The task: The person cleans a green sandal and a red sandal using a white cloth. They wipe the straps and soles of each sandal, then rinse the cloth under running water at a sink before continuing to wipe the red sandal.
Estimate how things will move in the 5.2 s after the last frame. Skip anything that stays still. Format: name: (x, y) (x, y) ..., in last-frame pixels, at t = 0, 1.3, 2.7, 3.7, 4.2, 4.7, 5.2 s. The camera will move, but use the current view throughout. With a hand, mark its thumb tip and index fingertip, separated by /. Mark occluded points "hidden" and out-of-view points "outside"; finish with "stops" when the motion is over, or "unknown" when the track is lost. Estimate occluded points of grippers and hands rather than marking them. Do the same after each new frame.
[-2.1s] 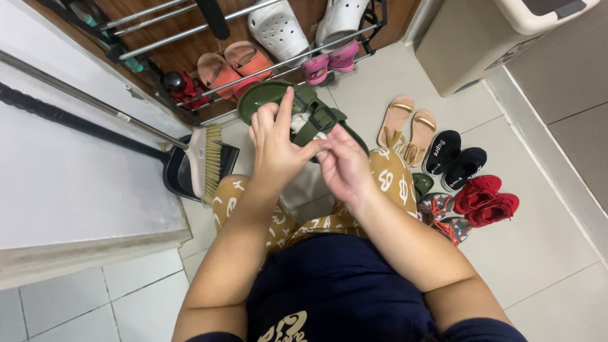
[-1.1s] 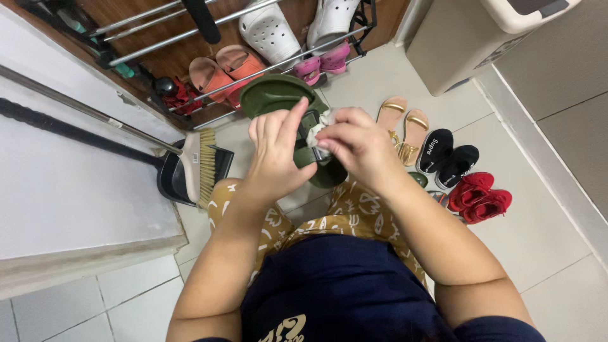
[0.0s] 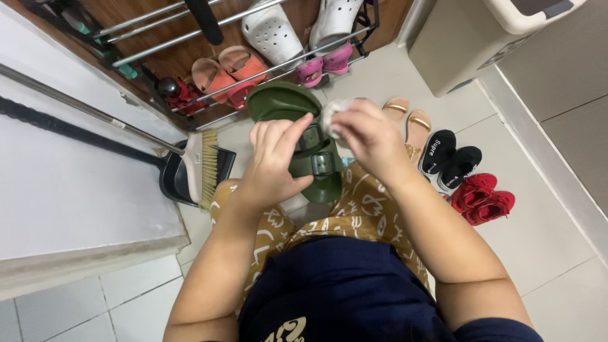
green buckle sandal: (302, 138) (282, 118) (274, 146) (281, 128) (270, 127) (271, 124) (270, 122)
white cloth: (333, 118) (316, 130) (347, 88) (321, 154) (318, 148) (320, 136) (325, 134)
left hand: (310, 174)/(310, 117) (295, 130)/(266, 90) (288, 136)/(273, 128) (285, 108)/(269, 114) (274, 109)/(258, 115) (268, 100)/(264, 113) (270, 98)/(262, 111)
right hand: (336, 129)/(336, 119) (315, 156)/(300, 139) (346, 107)/(339, 95) (305, 193)/(305, 164) (336, 170)/(321, 155) (321, 163)/(311, 148) (317, 165)/(305, 154)

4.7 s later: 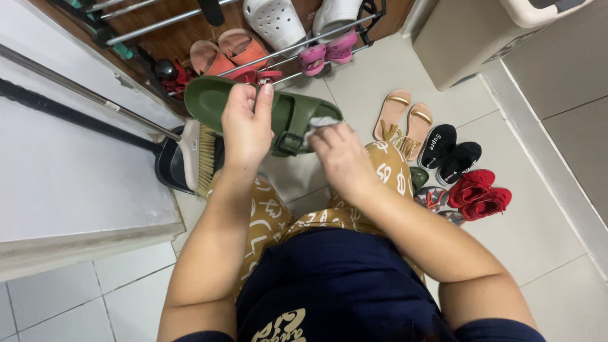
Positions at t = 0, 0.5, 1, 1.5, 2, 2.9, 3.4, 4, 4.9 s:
green buckle sandal: (271, 114) (270, 111) (277, 104) (290, 77) (296, 81) (280, 102) (268, 84) (281, 97) (586, 174)
white cloth: (321, 127) (327, 126) (375, 78) (356, 116) (359, 93) (346, 90) (374, 88) (336, 130) (488, 230)
left hand: (269, 88)/(263, 102) (271, 87)/(262, 100) (252, 83)/(251, 94) (268, 94)/(250, 90) (262, 96)/(257, 89) (310, 137)/(311, 123) (294, 114)/(283, 94) (267, 99)/(290, 79) (400, 147)/(400, 143)
right hand: (321, 155)/(312, 140) (317, 158)/(305, 146) (363, 104)/(355, 86) (346, 127)/(342, 110) (350, 110)/(350, 95) (351, 106)/(340, 90) (379, 97)/(370, 81) (344, 115)/(339, 98) (485, 191)/(490, 194)

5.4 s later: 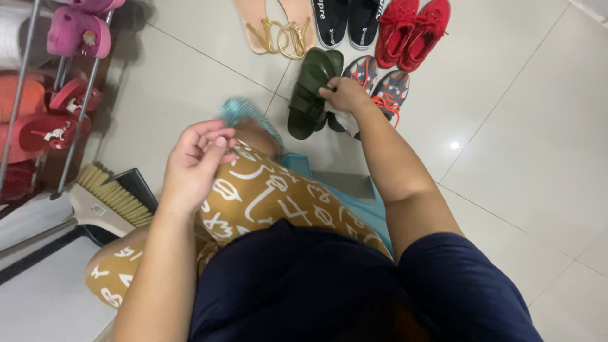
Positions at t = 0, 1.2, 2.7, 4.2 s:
green buckle sandal: (323, 87) (318, 39) (232, 117) hidden
white cloth: (342, 118) (353, 95) (330, 100) (4, 128)
red child's flip-flop: (43, 135) (43, 135) hidden (32, 151)
left hand: (221, 141)/(222, 126) (226, 144)/(228, 125) (179, 146)/(182, 127) outside/(2, 161)
right hand: (322, 92)/(330, 90) (344, 63)/(354, 67) (329, 76)/(333, 73) outside

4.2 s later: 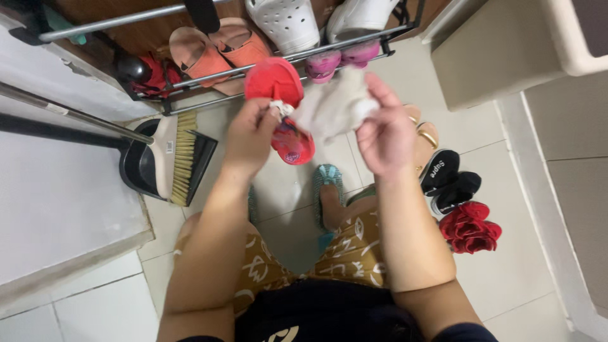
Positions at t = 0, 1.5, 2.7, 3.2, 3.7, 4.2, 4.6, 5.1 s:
white cloth: (334, 106) (307, 148) (305, 104) (283, 117) (287, 114) (329, 133) (313, 102) (326, 101)
red child's flip-flop: (280, 109) (248, 125) (225, 108) (223, 118) (223, 113) (221, 110) (234, 121) (233, 123)
left hand: (275, 109)/(277, 104) (272, 122)/(261, 107) (245, 113)/(252, 112) (261, 128)/(261, 126) (252, 122)/(259, 118) (199, 108)/(213, 96) (227, 114)/(240, 112) (213, 116)/(228, 117)
right hand: (371, 108)/(364, 76) (321, 141)/(300, 123) (320, 129)/(305, 112) (298, 139)/(275, 121) (296, 136)/(275, 119) (337, 138)/(332, 124) (313, 121)/(302, 104) (332, 111)/(333, 96)

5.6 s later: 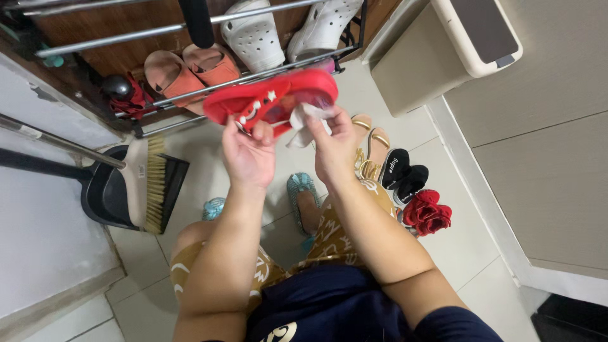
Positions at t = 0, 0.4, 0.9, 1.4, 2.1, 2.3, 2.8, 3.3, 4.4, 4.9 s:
white cloth: (307, 123) (319, 106) (284, 128) (298, 126) (320, 83) (335, 82) (347, 83) (310, 113) (315, 93) (306, 90)
red child's flip-flop: (271, 101) (288, 102) (275, 102) (293, 102) (274, 111) (282, 105) (294, 104) (275, 102) (275, 111) (257, 103)
left hand: (229, 117)/(244, 116) (268, 127)/(279, 120) (250, 125)/(267, 128) (276, 118)/(267, 121) (296, 129)/(278, 127) (295, 131)/(276, 128) (284, 125)/(276, 124) (253, 113)/(257, 116) (250, 116)/(254, 117) (233, 110)/(240, 108)
right hand: (313, 119)/(320, 106) (321, 107)/(325, 96) (292, 134)/(281, 121) (299, 139)/(291, 124) (326, 103)/(317, 84) (337, 91)/(337, 73) (339, 99)/(338, 84) (319, 130)/(305, 112) (318, 122)/(308, 102) (315, 120)/(301, 100)

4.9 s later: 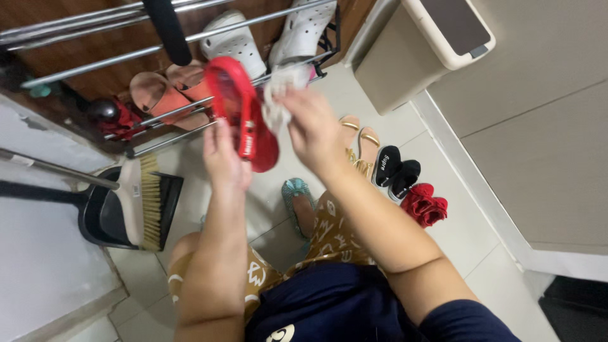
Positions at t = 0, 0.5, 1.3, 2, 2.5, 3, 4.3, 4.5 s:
white cloth: (282, 97) (271, 143) (283, 86) (282, 90) (305, 92) (294, 126) (273, 108) (285, 115)
red child's flip-flop: (240, 114) (216, 106) (244, 125) (232, 130) (241, 123) (234, 116) (226, 129) (230, 120)
left hand: (217, 123)/(225, 120) (197, 123)/(213, 118) (261, 128)/(261, 120) (258, 133)/(262, 125) (242, 128)/(248, 121) (213, 126)/(218, 116) (231, 127)/(236, 124) (212, 125)/(219, 120)
right hand: (294, 124)/(278, 106) (275, 161)/(271, 143) (292, 109)/(280, 98) (288, 115)/(273, 98) (309, 115)/(299, 96) (297, 126)/(296, 115) (274, 129)/(261, 113) (286, 126)/(275, 111)

